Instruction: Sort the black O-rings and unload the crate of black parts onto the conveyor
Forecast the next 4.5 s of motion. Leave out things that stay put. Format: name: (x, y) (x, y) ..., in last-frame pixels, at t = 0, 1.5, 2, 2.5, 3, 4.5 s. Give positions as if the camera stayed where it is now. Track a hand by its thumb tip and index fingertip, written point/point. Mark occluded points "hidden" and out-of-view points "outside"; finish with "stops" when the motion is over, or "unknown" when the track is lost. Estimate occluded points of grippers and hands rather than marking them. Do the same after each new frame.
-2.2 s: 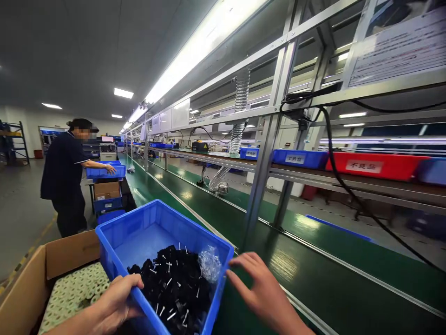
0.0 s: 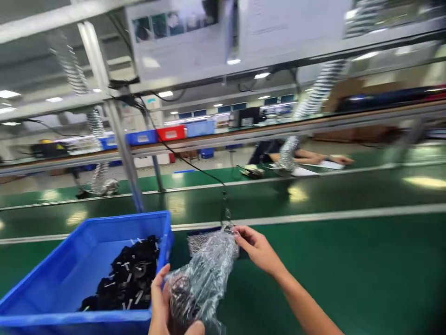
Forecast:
clear plastic bag: (202, 279) (343, 239) (329, 249) (329, 253) (327, 253) (267, 198)
pile of black O-rings: (187, 300) (326, 234) (320, 253) (318, 253) (321, 256) (333, 281)
left hand: (196, 301)/(166, 265) (320, 211)/(318, 219) (322, 216)/(319, 224) (290, 218)/(288, 224) unknown

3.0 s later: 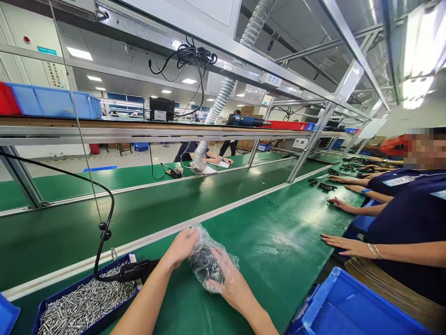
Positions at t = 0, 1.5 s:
clear plastic bag: (210, 261) (167, 212)
pile of black O-rings: (206, 263) (212, 294)
right hand: (209, 278)/(209, 249) (217, 303)/(208, 295)

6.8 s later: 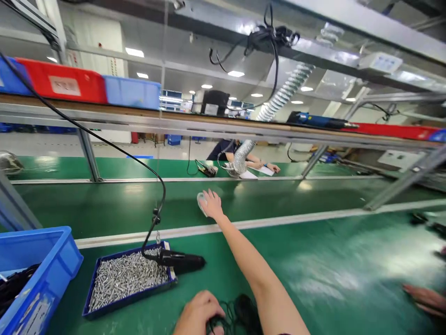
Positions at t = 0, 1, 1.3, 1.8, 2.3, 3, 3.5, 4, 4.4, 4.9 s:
clear plastic bag: (203, 202) (236, 213) stops
small bundle of black O-rings: hidden outside (181, 329) outside outside (178, 329) outside (185, 334) (186, 332) outside
left hand: outside/(227, 326) outside (195, 323)/(191, 323) outside outside (184, 312)/(178, 308) outside/(191, 331) outside/(188, 322) outside/(192, 323) outside/(193, 324)
right hand: (202, 202)/(204, 194) outside outside outside (227, 334)/(226, 324) outside outside (272, 313)/(273, 324) (254, 328)/(250, 329) outside

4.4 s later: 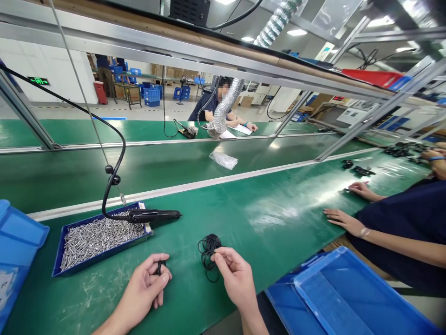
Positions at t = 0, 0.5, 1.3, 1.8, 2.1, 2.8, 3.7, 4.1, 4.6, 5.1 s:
right hand: (216, 254)/(214, 254) (183, 271)/(180, 278) (198, 280)/(203, 282) (205, 264)/(206, 266) (212, 261)/(209, 268) (204, 249)/(206, 247) (177, 274)/(174, 277) (226, 253)/(223, 252) (228, 252)/(225, 247) (226, 250)/(223, 244)

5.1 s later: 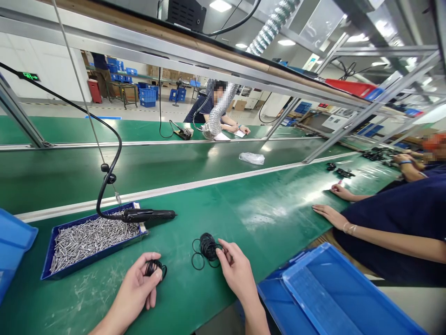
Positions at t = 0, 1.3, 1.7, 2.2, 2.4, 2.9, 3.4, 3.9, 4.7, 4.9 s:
left hand: (161, 264)/(159, 257) (165, 270)/(162, 260) (165, 272)/(160, 259) (163, 267)/(158, 258) (162, 267)/(158, 257) (167, 275)/(162, 262) (165, 269)/(161, 262) stops
right hand: (219, 248)/(216, 243) (165, 281)/(165, 269) (175, 276)/(172, 264) (195, 248)/(195, 249) (197, 251)/(195, 257) (171, 276)/(170, 283) (219, 242)/(219, 247) (216, 250)/(213, 257) (221, 249)/(218, 252) (210, 256)/(206, 258)

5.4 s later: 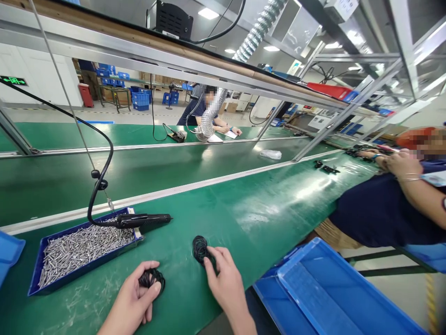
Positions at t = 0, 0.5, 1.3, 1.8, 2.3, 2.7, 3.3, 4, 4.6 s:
small bundle of black O-rings: (152, 280) (152, 279) (155, 289) (155, 280) (155, 280) (155, 279) (156, 280) (158, 280) (161, 283)
left hand: (162, 277)/(157, 266) (163, 281)/(157, 265) (159, 294)/(160, 270) (159, 286)/(157, 265) (160, 282)/(158, 266) (162, 279)/(156, 263) (163, 279)/(155, 263) (162, 284)/(157, 264) (162, 284)/(157, 263)
right hand: (206, 259)/(204, 251) (199, 269)/(196, 277) (210, 249)/(209, 254) (169, 286)/(166, 290) (209, 248)/(207, 251) (213, 247)/(211, 253) (181, 275)/(177, 274) (208, 252)/(204, 255) (204, 245)/(203, 246)

